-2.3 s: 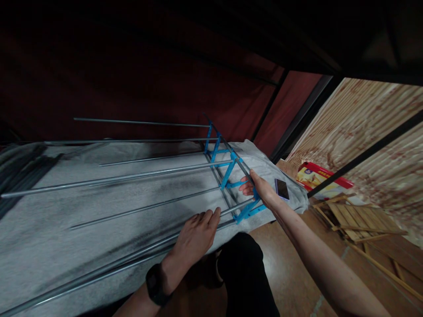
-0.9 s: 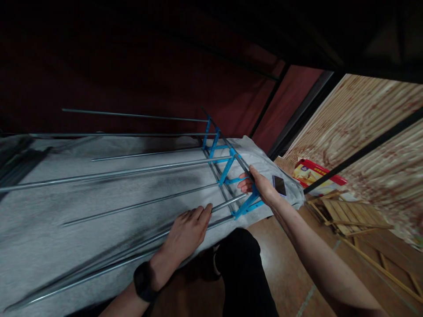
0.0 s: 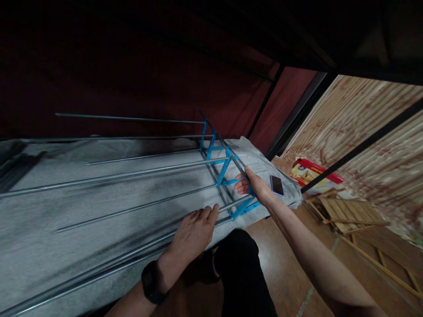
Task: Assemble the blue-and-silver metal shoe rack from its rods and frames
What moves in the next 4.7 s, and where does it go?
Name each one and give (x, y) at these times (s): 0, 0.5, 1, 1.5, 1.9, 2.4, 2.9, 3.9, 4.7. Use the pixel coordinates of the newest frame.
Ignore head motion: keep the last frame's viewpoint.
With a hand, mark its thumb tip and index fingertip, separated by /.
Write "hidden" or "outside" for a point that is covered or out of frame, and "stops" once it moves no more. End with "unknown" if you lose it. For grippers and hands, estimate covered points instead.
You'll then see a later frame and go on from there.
long silver metal rod: (142, 247) (141, 253) (140, 256) (137, 243) (138, 243) (139, 240) (139, 236) (136, 231) (132, 230)
left hand: (206, 222)/(217, 208) (206, 222)/(217, 211) (209, 221)/(217, 218) (210, 217)/(218, 209) (211, 216)/(219, 208) (211, 216)/(218, 210) (212, 214)/(218, 213) (215, 211)/(218, 211) (221, 208)/(218, 212)

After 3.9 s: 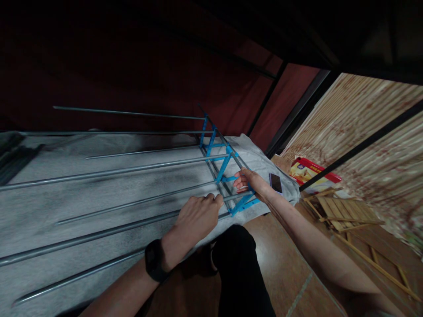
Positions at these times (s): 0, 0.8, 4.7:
blue-and-silver rack frame with attached rods: (223, 163) (223, 164) (220, 171)
long silver metal rod: (137, 224) (132, 225) (147, 243)
right hand: (242, 169)/(236, 176) (241, 169)/(236, 177) outside/(361, 272)

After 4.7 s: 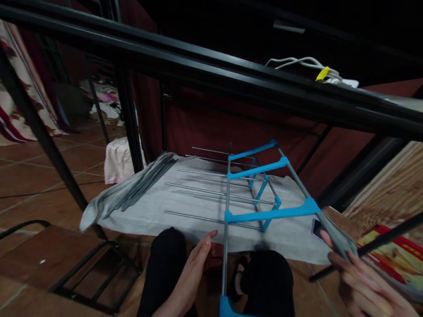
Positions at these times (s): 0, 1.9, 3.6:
blue-and-silver ladder-shaped side frame: (268, 203) (159, 179) (175, 169)
left hand: (209, 239)/(216, 234) (152, 186)/(152, 182) (166, 165)/(168, 164)
right hand: (342, 259)/(324, 233) (148, 199)/(140, 196) unknown

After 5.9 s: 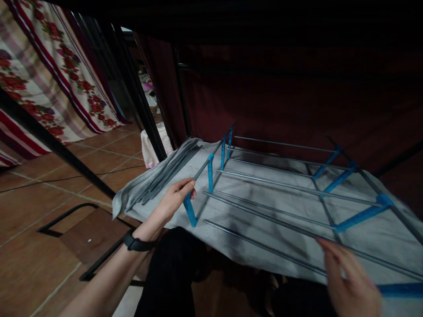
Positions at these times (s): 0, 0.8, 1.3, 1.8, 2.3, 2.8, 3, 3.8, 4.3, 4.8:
long silver metal rod: (291, 227) (288, 226) (286, 228) (286, 227) (288, 228) (289, 229) (281, 228) (281, 228) hidden hidden
blue-and-silver ladder-shaped side frame: (211, 176) (212, 172) (212, 173) (213, 172) (214, 172) (212, 172) (211, 170) (208, 171) (211, 166) (211, 167)
left hand: (197, 182)/(198, 182) (192, 179)/(200, 186) (192, 178)/(199, 180) (194, 177)/(201, 180) (196, 179)/(203, 184) (193, 182)/(197, 186) (196, 178)/(197, 172) (216, 155)/(213, 150) (224, 140)/(222, 141) (232, 136)/(230, 137)
right hand: (311, 260)/(301, 245) (233, 208)/(230, 201) (229, 207)/(229, 209) (229, 206)/(227, 208) (229, 208)/(227, 208) (231, 210)/(228, 208) (231, 214)/(228, 203) (264, 152)/(259, 152) (246, 139)/(244, 137) (240, 139)/(238, 138)

